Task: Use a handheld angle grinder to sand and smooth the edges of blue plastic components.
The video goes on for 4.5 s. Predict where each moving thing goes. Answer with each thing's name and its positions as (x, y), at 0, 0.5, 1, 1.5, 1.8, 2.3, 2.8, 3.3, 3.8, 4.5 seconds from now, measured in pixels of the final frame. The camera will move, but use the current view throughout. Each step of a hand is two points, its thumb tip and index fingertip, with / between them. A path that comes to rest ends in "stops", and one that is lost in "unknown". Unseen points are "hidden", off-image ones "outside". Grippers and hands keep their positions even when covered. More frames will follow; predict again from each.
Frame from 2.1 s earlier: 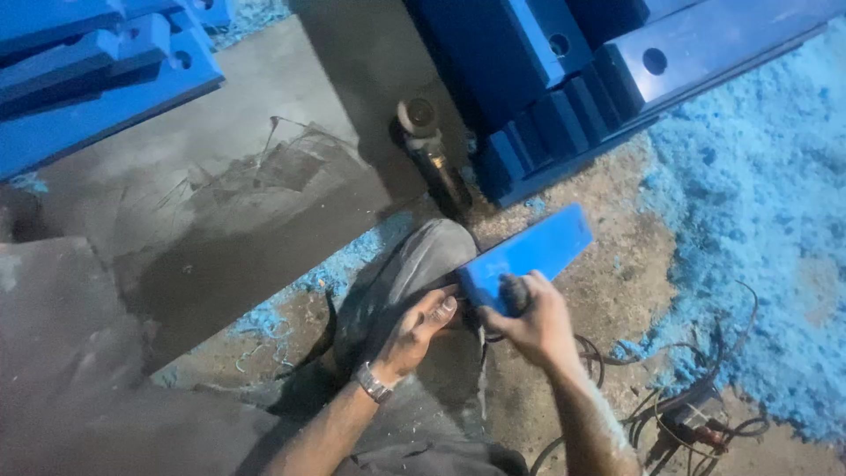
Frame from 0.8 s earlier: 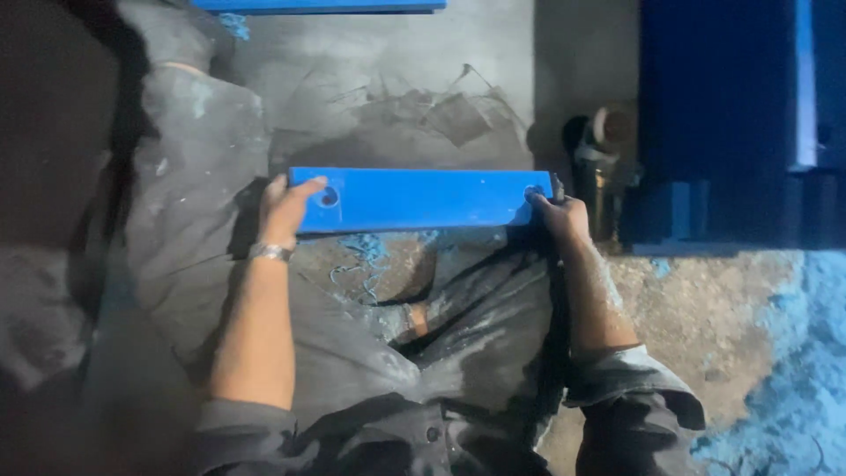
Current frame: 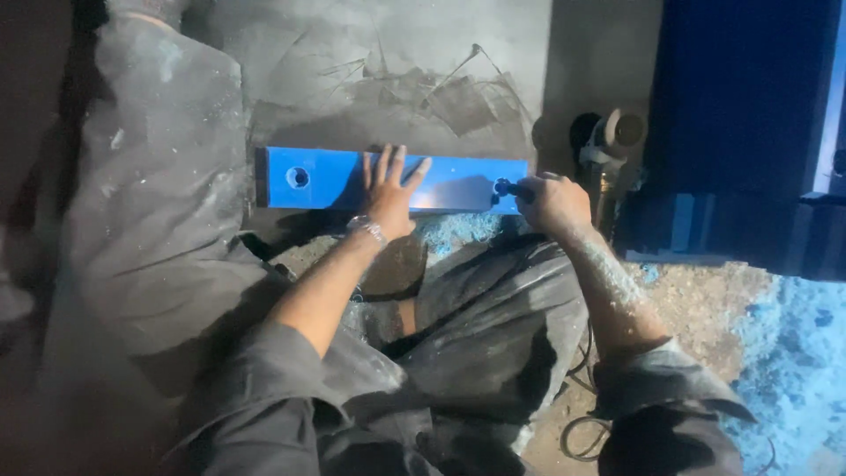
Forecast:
blue plastic bar with two holes: (399, 181) (399, 177) (403, 179) (400, 181) (398, 183) (398, 185) (421, 196) (439, 189) stops
small deburring knife: (524, 192) (513, 173) (509, 158) (519, 186) (520, 182) (523, 174) (540, 247) (433, 228) (348, 202) (349, 197)
left hand: (412, 226)/(428, 160) (411, 198)/(432, 151) (403, 183)/(424, 150) (408, 208)/(425, 149) (422, 213)/(425, 151) (399, 211)/(421, 154) (411, 231)/(413, 168) (343, 224)/(326, 160) (351, 228)/(324, 161) (351, 227)/(324, 166)
right hand: (517, 202)/(520, 184) (512, 188)/(516, 174) (509, 165)/(524, 167) (513, 189)/(534, 194) (501, 185)/(506, 186) (520, 175)/(545, 177) (527, 248)/(541, 244) (439, 233)/(441, 213) (364, 202)/(359, 190) (368, 194)/(378, 189)

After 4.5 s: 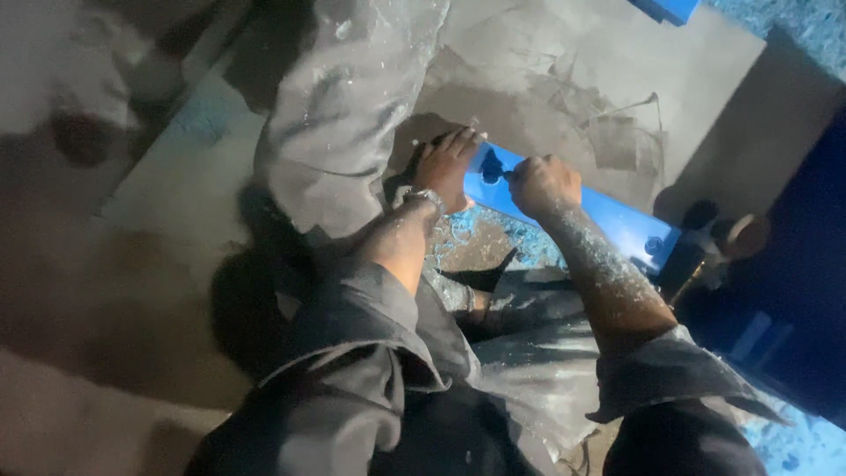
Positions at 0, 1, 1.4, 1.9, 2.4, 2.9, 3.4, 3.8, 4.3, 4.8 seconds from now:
blue plastic bar with two holes: (571, 206) (577, 208) (583, 204) (553, 201) (560, 209) (562, 210) (563, 214) (571, 218) (580, 207) (601, 186)
small deburring knife: (512, 176) (510, 172) (518, 247) (490, 265) stops
grey corded angle grinder: (698, 262) (698, 262) (698, 262) (698, 262) (698, 262) (698, 262) (698, 262) (709, 258) (816, 287) (768, 306)
left hand: (467, 202)/(477, 136) (470, 199)/(487, 135) (499, 196)/(501, 147) (477, 167)/(471, 165) (515, 238)/(506, 229) (508, 221)/(509, 210) (489, 229)/(530, 186) (488, 223)/(530, 184) (501, 205)/(526, 171) (513, 178)/(528, 143)
right hand: (511, 179)/(517, 179) (518, 169)/(529, 163) (520, 254)/(524, 244) (619, 236)/(632, 236) (635, 238)/(634, 244) (648, 238)/(653, 242) (668, 273)/(708, 283) (670, 283)/(713, 287) (779, 326)/(746, 303) (735, 309)/(721, 303)

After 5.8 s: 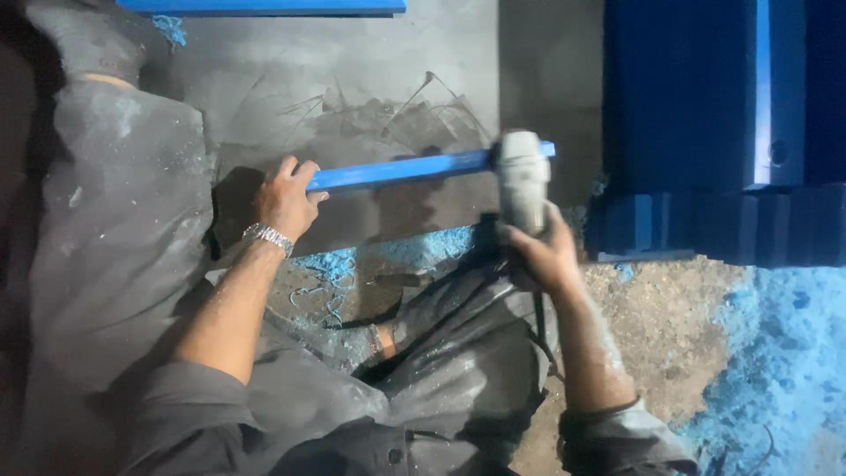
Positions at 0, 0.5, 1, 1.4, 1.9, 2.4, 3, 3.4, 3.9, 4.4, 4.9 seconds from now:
blue plastic bar with two holes: (426, 168) (424, 166) (419, 164) (423, 163) (443, 157) (447, 162) (441, 164) (425, 162) (411, 161) (357, 176) (449, 226)
grey corded angle grinder: (525, 205) (530, 206) (587, 222) (518, 215) (355, 222) (380, 236) (318, 234) (484, 214) (592, 230) (597, 330) (628, 431)
left hand: (325, 197)/(314, 174) (322, 197)/(314, 174) (318, 190)/(294, 160) (312, 188)/(300, 168) (300, 174)/(305, 171) (296, 173)/(309, 165) (312, 185)/(306, 168) (308, 186)/(295, 171) (308, 183)/(291, 168) (338, 198)/(320, 158) (459, 259)/(478, 225)
right hand: (509, 232)/(530, 201) (516, 229)/(528, 208) (563, 239)/(590, 216) (496, 240)/(540, 191) (349, 263)/(382, 190) (376, 280)/(415, 215) (314, 272)/(348, 207) (474, 229)/(507, 193) (580, 243)/(601, 208) (557, 356)/(617, 293) (568, 473)/(632, 375)

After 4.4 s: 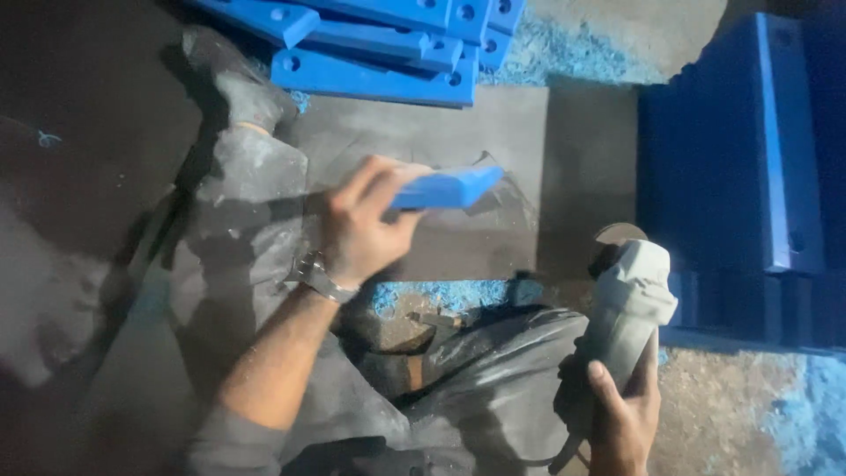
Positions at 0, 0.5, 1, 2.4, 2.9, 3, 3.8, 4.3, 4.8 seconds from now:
blue plastic bar with two holes: (443, 189) (502, 231) (491, 240) (523, 202) (421, 255) stops
grey corded angle grinder: (621, 333) (640, 400) (603, 410) (684, 412) (631, 345) (621, 334) (579, 297) (468, 296) (600, 298)
left hand: (427, 205)/(424, 173) (507, 260)/(524, 228) (507, 290)/(516, 255) (471, 197)/(467, 185) (449, 267)/(454, 248) (455, 266)/(463, 248) (388, 267)/(379, 252) (378, 261)/(383, 251) (390, 267)/(381, 254)
right hand: (588, 362)/(644, 319) (597, 458)/(657, 383) outside/(621, 390) (662, 454)/(688, 404) (603, 373)/(623, 352) (593, 357)/(617, 331) (559, 319)/(598, 284) (458, 332)/(490, 280) (579, 312)/(612, 285)

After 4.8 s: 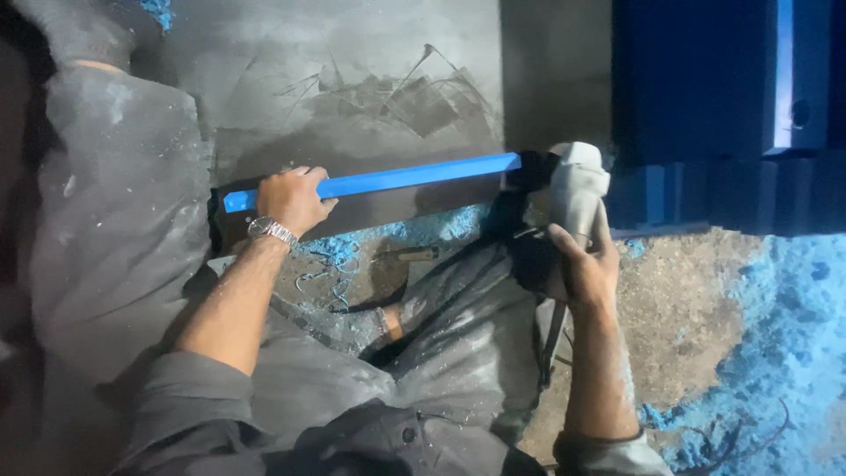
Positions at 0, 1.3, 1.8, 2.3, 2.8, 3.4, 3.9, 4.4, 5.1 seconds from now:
blue plastic bar with two holes: (373, 182) (463, 167) (455, 169) (455, 166) (458, 162) (455, 167) (463, 164) stops
grey corded angle grinder: (574, 214) (436, 236) (480, 233) (512, 230) (394, 235) (418, 232) (418, 238) (365, 253) (407, 254)
left hand: (335, 201)/(321, 187) (333, 195)/(348, 179) (351, 200)/(344, 181) (351, 198)/(344, 179) (334, 189)/(324, 171) (344, 194)/(333, 174) (350, 187)/(339, 174) (344, 205)/(338, 173) (344, 193)/(339, 176)
right hand: (551, 234)/(587, 197) (422, 279)/(457, 212) (462, 266)/(509, 211) (491, 262)/(540, 217) (389, 276)/(421, 211) (405, 273)/(448, 210) (403, 287)/(434, 223) (363, 295)/(391, 226) (399, 299)/(435, 232)

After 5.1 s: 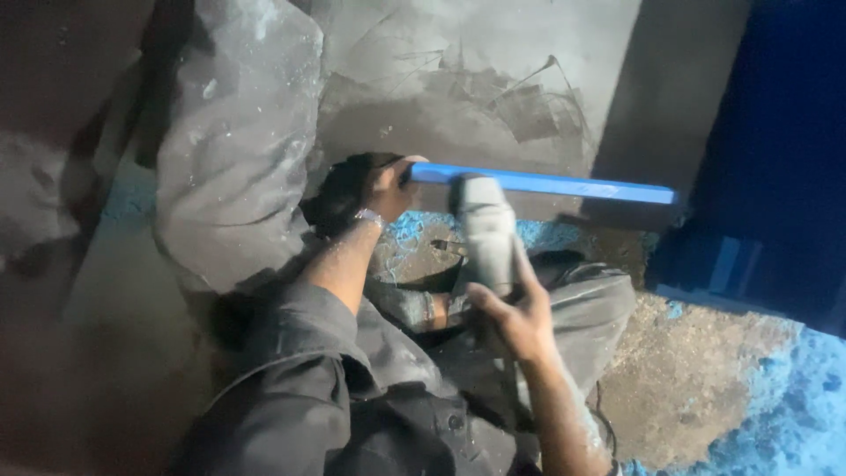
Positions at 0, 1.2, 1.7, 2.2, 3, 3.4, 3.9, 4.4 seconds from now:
blue plastic bar with two holes: (542, 184) (535, 183) (546, 191) (539, 192) (449, 194) (450, 195) (447, 210) (452, 184)
grey corded angle grinder: (489, 249) (580, 271) (496, 255) (600, 256) (510, 253) (610, 266) (659, 293) (694, 326)
left hand: (422, 181)/(423, 164) (425, 188)/(427, 167) (423, 176)/(431, 170) (425, 197)/(432, 175) (395, 189)/(416, 176) (407, 204)/(417, 177) (415, 237)/(440, 186) (428, 222)/(442, 159)
right hand: (474, 287)/(518, 236) (557, 297)/(608, 263) (481, 293)/(517, 239) (582, 273)/(619, 245) (494, 284)/(529, 237) (595, 278)/(630, 257) (645, 313)/(665, 285) (683, 360)/(672, 322)

